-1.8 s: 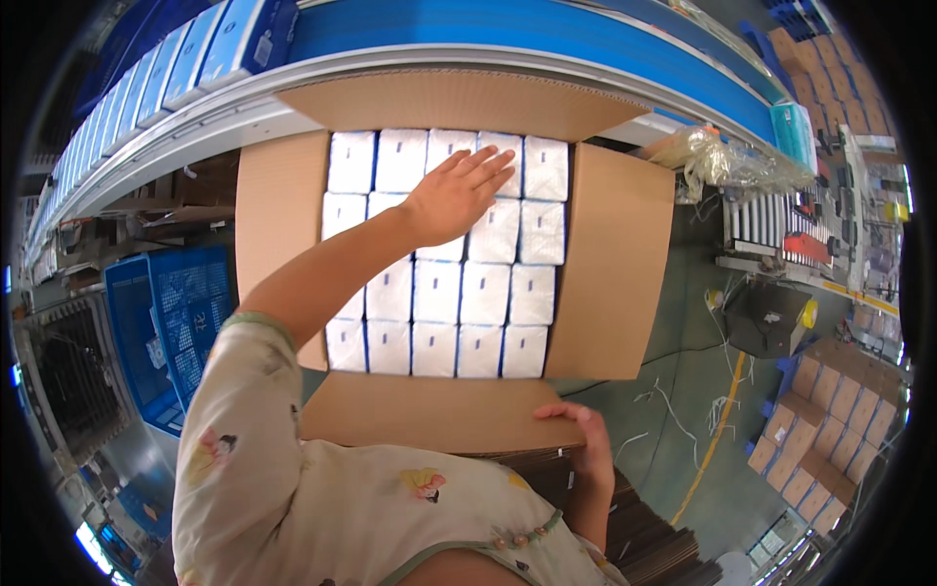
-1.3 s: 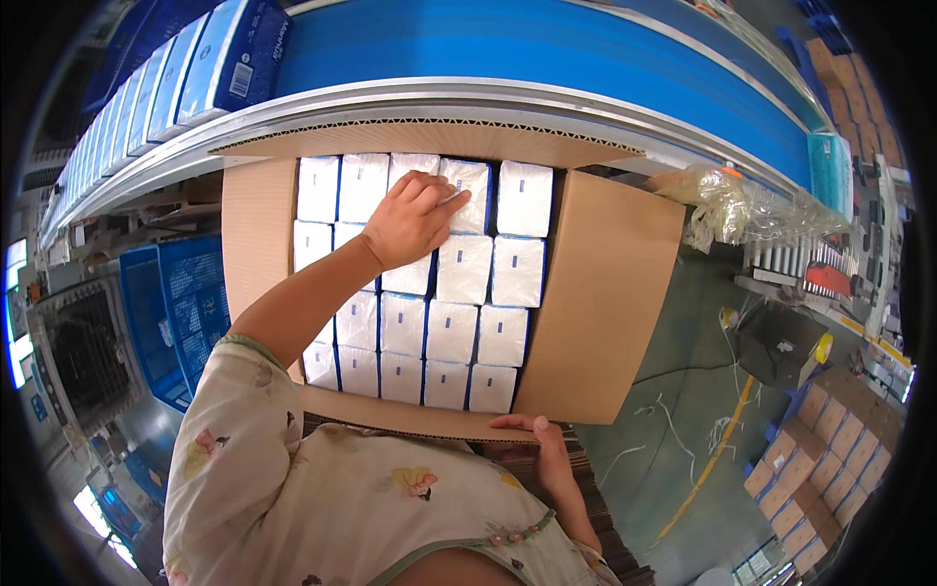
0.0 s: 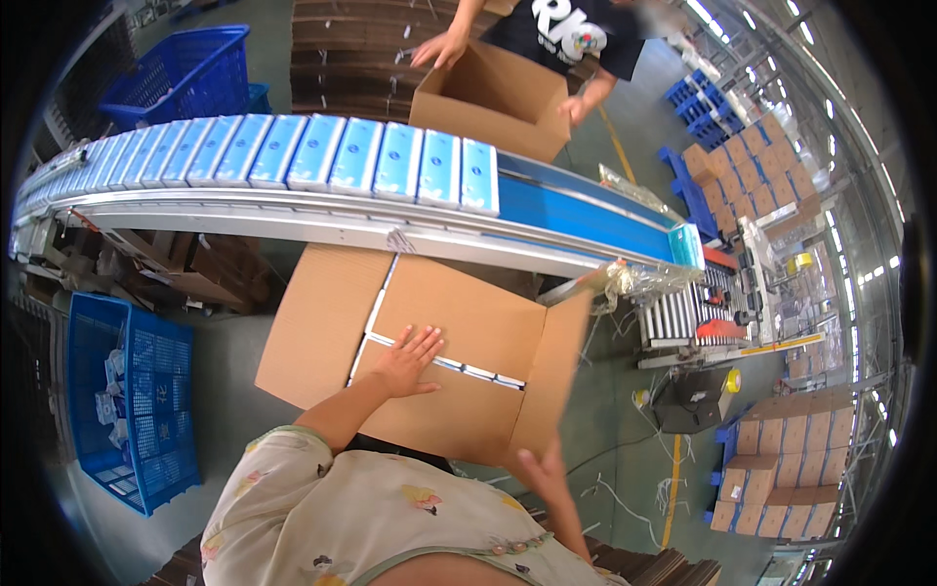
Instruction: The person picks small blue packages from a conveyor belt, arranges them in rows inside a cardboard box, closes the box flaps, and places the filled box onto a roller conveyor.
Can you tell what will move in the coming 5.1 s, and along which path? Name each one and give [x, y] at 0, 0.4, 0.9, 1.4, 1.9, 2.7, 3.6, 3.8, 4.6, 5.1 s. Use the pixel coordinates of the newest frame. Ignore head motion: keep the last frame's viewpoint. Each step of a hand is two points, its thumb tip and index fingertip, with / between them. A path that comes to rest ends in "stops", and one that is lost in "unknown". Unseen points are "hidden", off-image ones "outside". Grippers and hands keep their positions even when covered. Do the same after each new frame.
filled cardboard box: [436, 366] [406, 355] [421, 372] [428, 377] [439, 372] [476, 376] [398, 371] [432, 380] [639, 413] [677, 324]
left hand: [438, 388]/[441, 344] [303, 357]/[276, 351] [375, 448]/[374, 396] [385, 419]/[378, 379] [382, 415]/[372, 408] [418, 314]/[400, 323] [333, 283]/[321, 288] [370, 294]/[355, 306] [624, 331]/[600, 338] [661, 263]/[641, 274]
right hand: [522, 453]/[545, 422] [435, 407]/[458, 378] [435, 417]/[448, 386] [431, 383]/[458, 361] [432, 384]/[456, 358] [472, 397]/[470, 367] [491, 398]/[470, 400] [520, 409]/[499, 410] [685, 451]/[672, 443] [708, 346]/[695, 344]

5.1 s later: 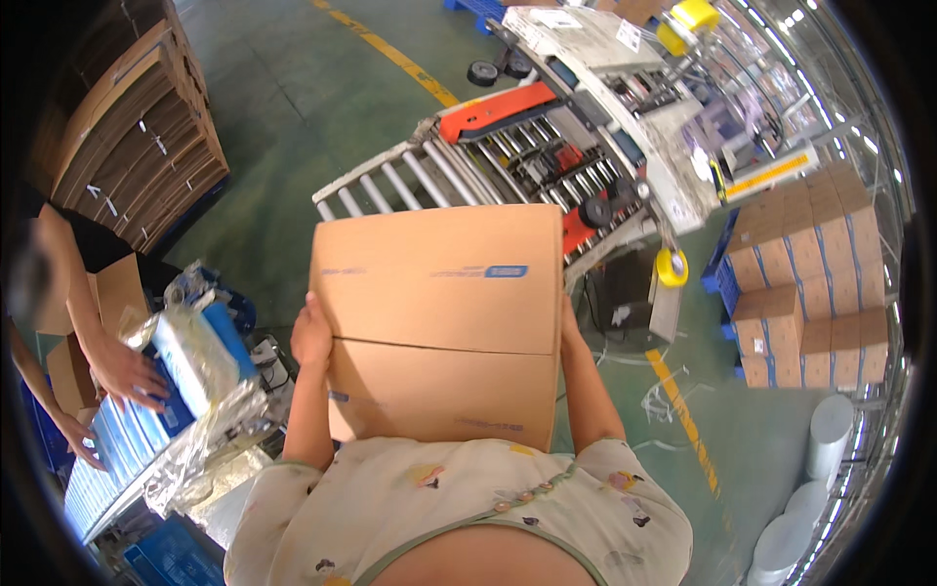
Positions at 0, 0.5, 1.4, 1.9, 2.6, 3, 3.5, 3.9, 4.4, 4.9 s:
filled cardboard box: [439, 325] [449, 216] [514, 154] [382, 117] [382, 117] [382, 117] [382, 117] [382, 117] [664, 106] [670, 108]
left hand: [310, 295]/[316, 312] [351, 238]/[343, 260] [460, 163]/[440, 159] [537, 360]/[527, 361] [643, 352]/[633, 345] [740, 319]/[735, 317] [661, 321]/[654, 323] [729, 205]/[722, 204] [678, 142]/[670, 144] [700, 154]/[698, 157]
right hand: [555, 290]/[535, 291] [497, 171]/[488, 159] [524, 269]/[516, 241] [587, 461]/[580, 464] [646, 463]/[639, 466] [693, 435]/[688, 439] [752, 305]/[749, 309] [743, 261]/[742, 267] [726, 171]/[726, 177] [688, 107]/[681, 110]

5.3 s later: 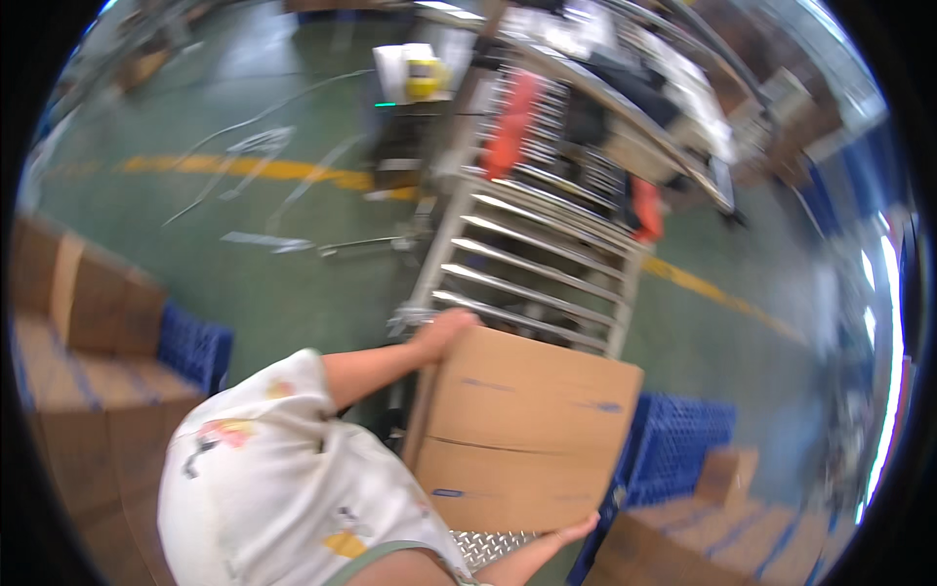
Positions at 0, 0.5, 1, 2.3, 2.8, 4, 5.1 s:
filled cardboard box: [523, 432] [430, 425] [121, 282] hidden hidden hidden hidden
left hand: [471, 330]/[472, 329] [296, 362]/[303, 370] [87, 363]/[90, 362] [82, 333]/[86, 336] [158, 127]/[163, 132] outside unknown
right hand: [599, 514]/[591, 497] [558, 391]/[539, 379] [202, 126]/[200, 138] [118, 230]/[122, 233] [237, 87]/[240, 93] [461, 16]/[463, 21] outside

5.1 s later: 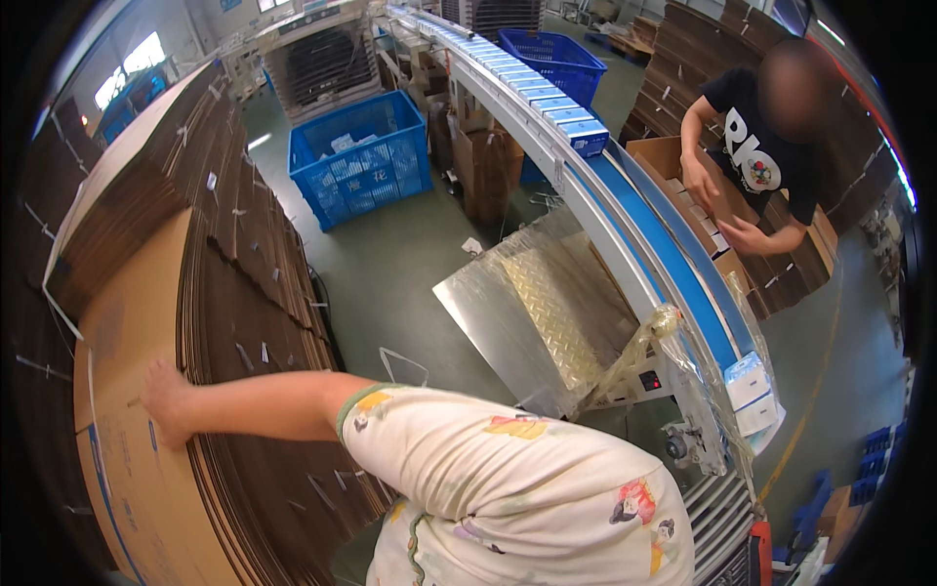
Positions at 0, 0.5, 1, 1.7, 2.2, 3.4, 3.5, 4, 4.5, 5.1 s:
cardboard box with blue print: hidden hidden [482, 120] [532, 213] [521, 160] [471, 128] [473, 128] [504, 178] [508, 184] [523, 211]
right hand: [174, 440]/[168, 407] [43, 271]/[50, 234] [693, 175]/[681, 153] [557, 380]/[552, 380] [577, 191]/[597, 188] [519, 211]/[525, 216] [496, 196]/[507, 200] [416, 208]/[434, 209] [594, 155]/[606, 164] [573, 271]/[603, 263]

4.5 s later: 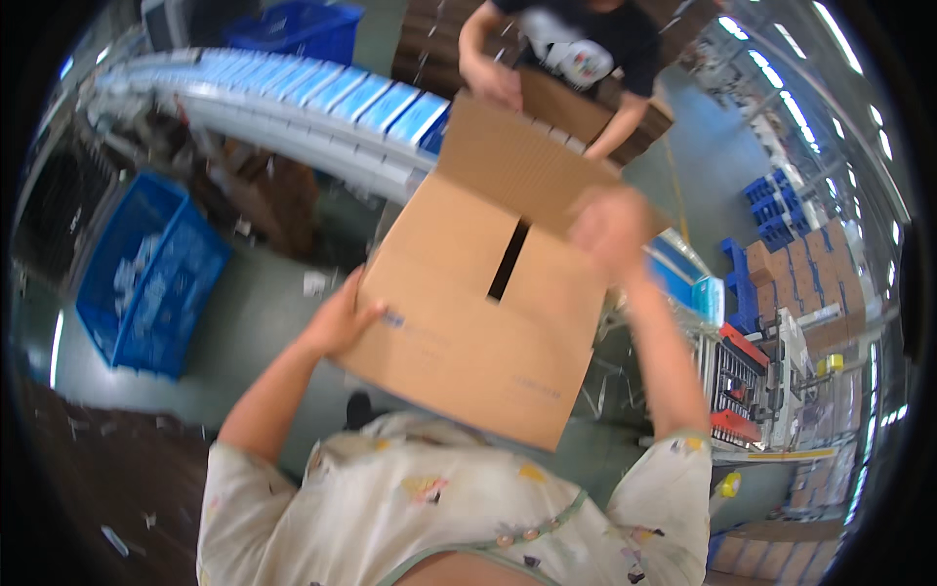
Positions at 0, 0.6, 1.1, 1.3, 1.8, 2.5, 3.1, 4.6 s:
cardboard box with blue print: [483, 300] [497, 304] [505, 342] [512, 343] [444, 350] [400, 339] [439, 313] [411, 317]
left hand: [389, 307]/[370, 265] [400, 249]/[419, 257] [404, 332]/[421, 344] [398, 342]/[416, 352] [346, 352]/[356, 358] [222, 334]/[236, 341] [378, 519]/[327, 520] [354, 277]/[341, 259]
right hand: [594, 227]/[598, 226] [577, 333]/[595, 306] [602, 334]/[630, 323] [610, 326]/[636, 315] [536, 333]/[575, 312] [567, 345]/[557, 331] [496, 403]/[464, 396] [528, 387]/[529, 399]

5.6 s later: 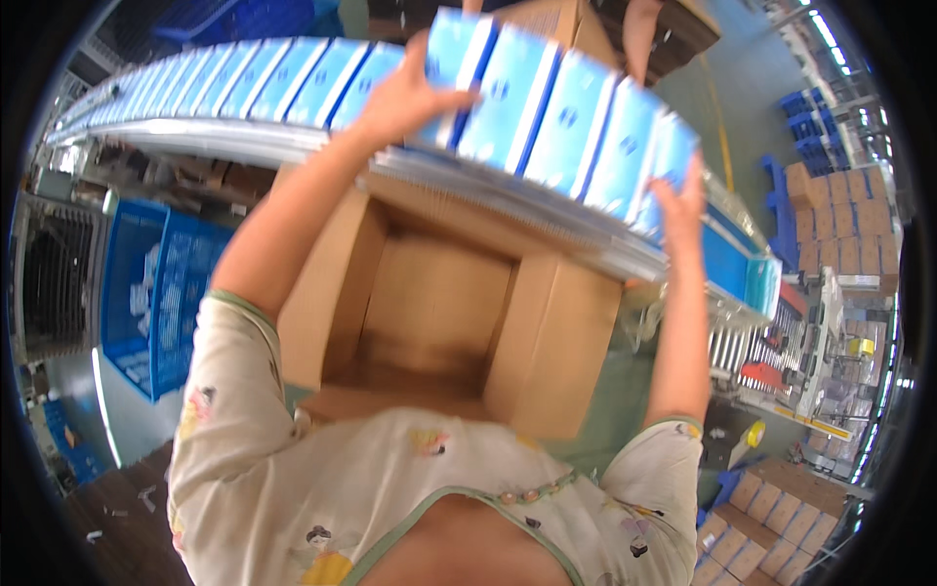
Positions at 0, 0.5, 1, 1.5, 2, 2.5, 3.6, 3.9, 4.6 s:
row of five blue tissue packs: [568, 129] [451, 389] [448, 378] [432, 370] stops
row of five blue tissue packs: [288, 81] [288, 81] [288, 81] [288, 81] [495, 121] [564, 134] [441, 333] [439, 329] hidden
row of five blue tissue packs: [164, 88] [164, 88] [164, 88] [164, 88] [164, 88] [164, 88] [164, 88] [410, 95] [499, 297]
left hand: [468, 105]/[421, 44] [404, 373]/[381, 343] [448, 365]/[452, 351] [334, 80]/[325, 60] [391, 99]/[352, 63] [458, 128]/[412, 68] [375, 138]/[384, 138] [344, 74]/[314, 62] [422, 287]/[362, 183]
right hand: [652, 178]/[682, 143] [505, 382]/[524, 354] [489, 358]/[457, 346] outside/[364, 585] [492, 438]/[429, 327] [645, 181]/[668, 169] [468, 330]/[468, 314] [567, 271]/[565, 248] [601, 330]/[648, 295]

